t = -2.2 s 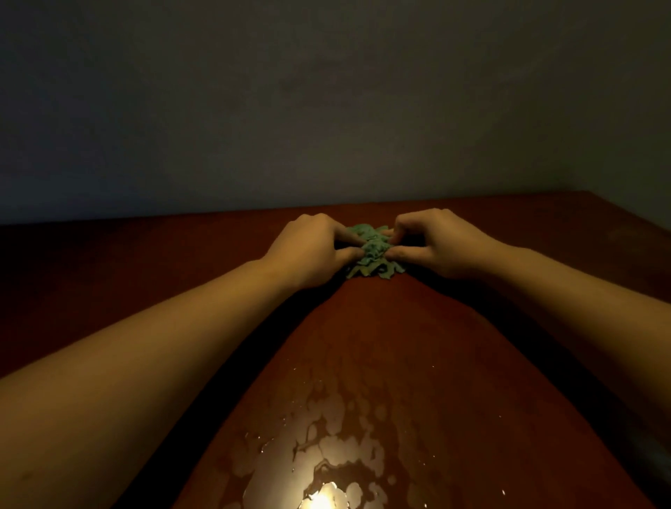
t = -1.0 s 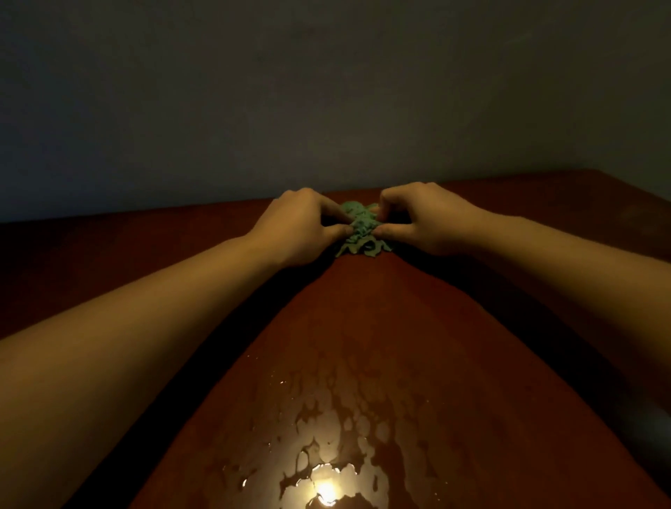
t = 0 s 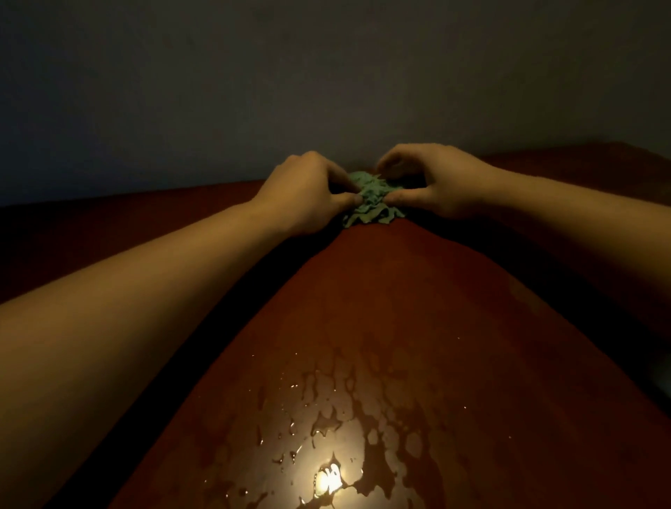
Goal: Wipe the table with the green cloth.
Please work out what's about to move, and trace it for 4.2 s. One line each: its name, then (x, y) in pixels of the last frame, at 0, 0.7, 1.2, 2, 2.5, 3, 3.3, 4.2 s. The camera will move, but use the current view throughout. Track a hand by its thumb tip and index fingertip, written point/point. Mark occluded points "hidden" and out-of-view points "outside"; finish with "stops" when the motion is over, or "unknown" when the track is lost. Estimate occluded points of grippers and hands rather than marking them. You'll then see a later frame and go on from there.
green cloth: (371, 198) (406, 175) (430, 184) (439, 201) (452, 208) (448, 205) (445, 197) (481, 241)
left hand: (360, 193)/(356, 189) (397, 166)/(391, 167) (419, 177)/(412, 175) (427, 194)/(421, 189) (438, 200)/(432, 195) (435, 196)/(427, 191) (435, 192)/(424, 189) (465, 236)/(454, 228)
right hand: (383, 200)/(377, 171) (417, 172)/(411, 158) (443, 183)/(433, 165) (457, 200)/(444, 181) (471, 207)/(457, 187) (468, 204)/(455, 184) (465, 197)/(453, 179) (500, 246)/(503, 230)

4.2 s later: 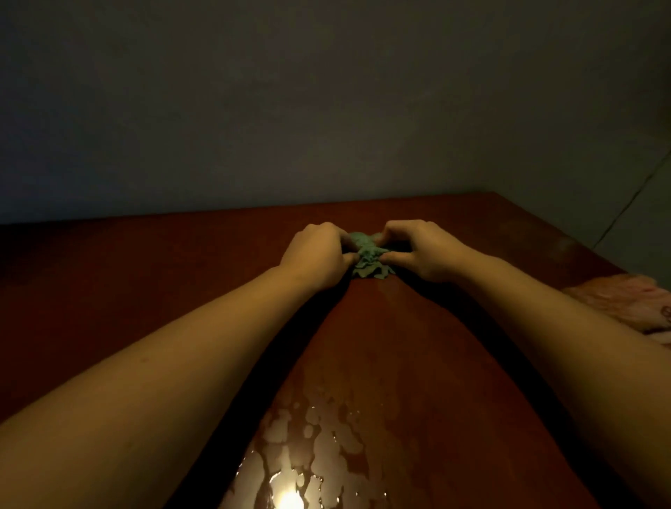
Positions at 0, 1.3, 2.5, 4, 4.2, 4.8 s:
green cloth: (368, 256) (377, 273) (402, 316) (423, 338) (427, 355) (443, 372)
left hand: (357, 252)/(353, 247) (371, 268)/(367, 261) (390, 311)/(387, 300) (416, 336)/(409, 322) (418, 351)/(412, 335) (432, 365)/(425, 344)
right hand: (379, 259)/(380, 249) (386, 276)/(391, 268) (419, 320)/(419, 310) (435, 344)/(439, 333) (443, 364)/(445, 352) (459, 379)/(460, 367)

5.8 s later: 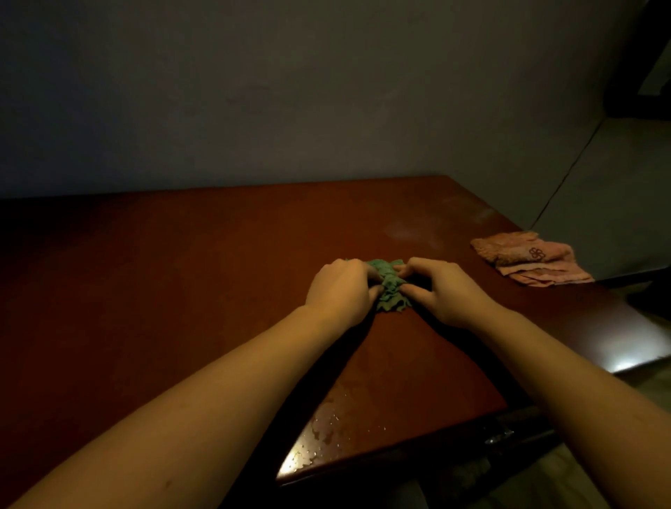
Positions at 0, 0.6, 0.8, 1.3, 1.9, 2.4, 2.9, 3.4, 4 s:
green cloth: (390, 285) (400, 303) (404, 314) (408, 324) (413, 333) (423, 337) (429, 360) (444, 390) (494, 399)
left hand: (384, 283)/(381, 276) (393, 300)/(391, 291) (396, 309)/(393, 301) (400, 320)/(397, 308) (407, 329)/(403, 319) (416, 333)/(412, 324) (424, 362)/(419, 348) (440, 391)/(435, 373) (493, 397)/(478, 391)
right hand: (399, 288)/(399, 280) (409, 307)/(407, 294) (414, 319)/(418, 311) (418, 331)/(426, 325) (423, 335)/(419, 321) (434, 342)/(427, 323) (444, 369)/(433, 345) (460, 397)/(443, 366) (511, 406)/(486, 364)

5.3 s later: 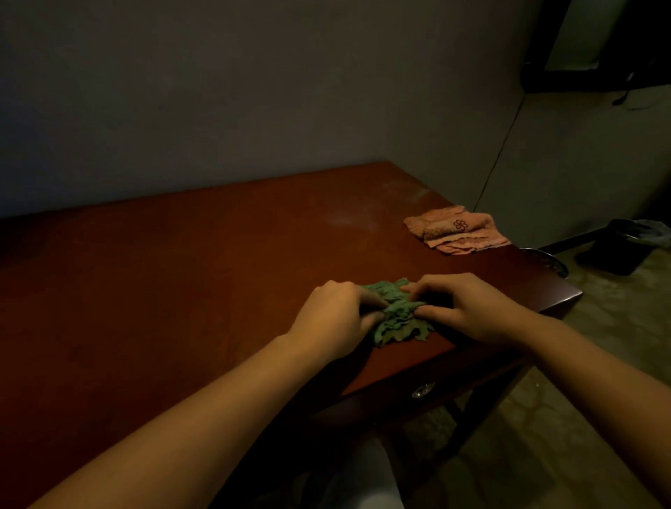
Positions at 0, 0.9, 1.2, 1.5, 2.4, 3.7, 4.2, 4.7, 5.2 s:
green cloth: (397, 311) (383, 287) (374, 270) (367, 261) (359, 248) (346, 241) (337, 234) stops
left hand: (383, 308)/(386, 297) (374, 281)/(376, 272) (365, 265)/(368, 261) (360, 255)/(360, 253) (353, 243)/(354, 241) (340, 236)/(341, 233) (331, 230)/(329, 230) stops
right hand: (415, 311)/(409, 303) (394, 287)/(391, 279) (383, 270)/(381, 262) (375, 260)/(373, 252) (366, 247)/(366, 241) (354, 240)/(357, 235) (343, 232)/(346, 227) stops

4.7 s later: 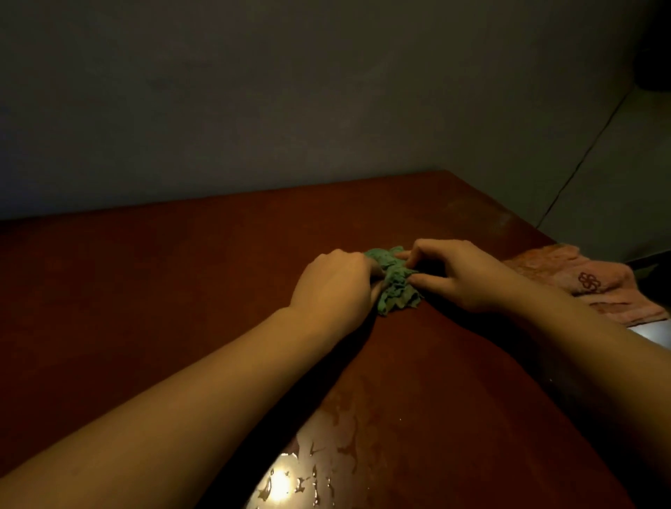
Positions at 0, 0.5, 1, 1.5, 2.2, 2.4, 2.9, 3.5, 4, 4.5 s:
green cloth: (394, 280) (395, 282) (385, 274) (374, 261) (355, 237) (352, 247) (349, 236) (335, 223) (322, 203) (312, 195)
left hand: (388, 275)/(384, 270) (388, 278)/(385, 271) (375, 272)/(372, 264) (363, 258)/(360, 250) (348, 232)/(345, 227) (342, 241)/(339, 234) (343, 234)/(335, 228) (327, 220)/(319, 215) (314, 199)/(308, 200) (305, 193)/(300, 195)
right hand: (407, 279)/(412, 274) (409, 282)/(414, 275) (398, 276)/(402, 269) (387, 264)/(390, 257) (363, 235)/(364, 228) (365, 249)/(367, 242) (359, 237)/(361, 233) (346, 224)/(349, 218) (330, 206)/(335, 200) (319, 195)/(322, 189)

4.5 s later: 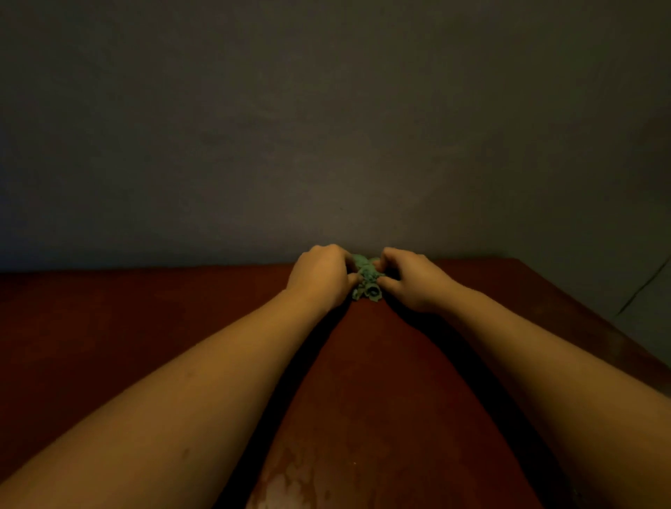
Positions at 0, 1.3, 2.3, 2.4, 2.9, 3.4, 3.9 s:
green cloth: (367, 278) (445, 294) (479, 303) (479, 303) (497, 323) (528, 351) (553, 383)
left hand: (359, 275)/(352, 275) (436, 288)/(428, 283) (472, 300)/(462, 294) (473, 301)/(462, 296) (489, 319)/(478, 310) (518, 347)/(504, 336) (543, 379)/(530, 366)
right hand: (375, 279)/(380, 272) (455, 297)/(460, 288) (488, 308)/(494, 300) (488, 308)/(494, 300) (507, 327)/(516, 320) (537, 356)/(546, 350) (565, 389)/(574, 382)

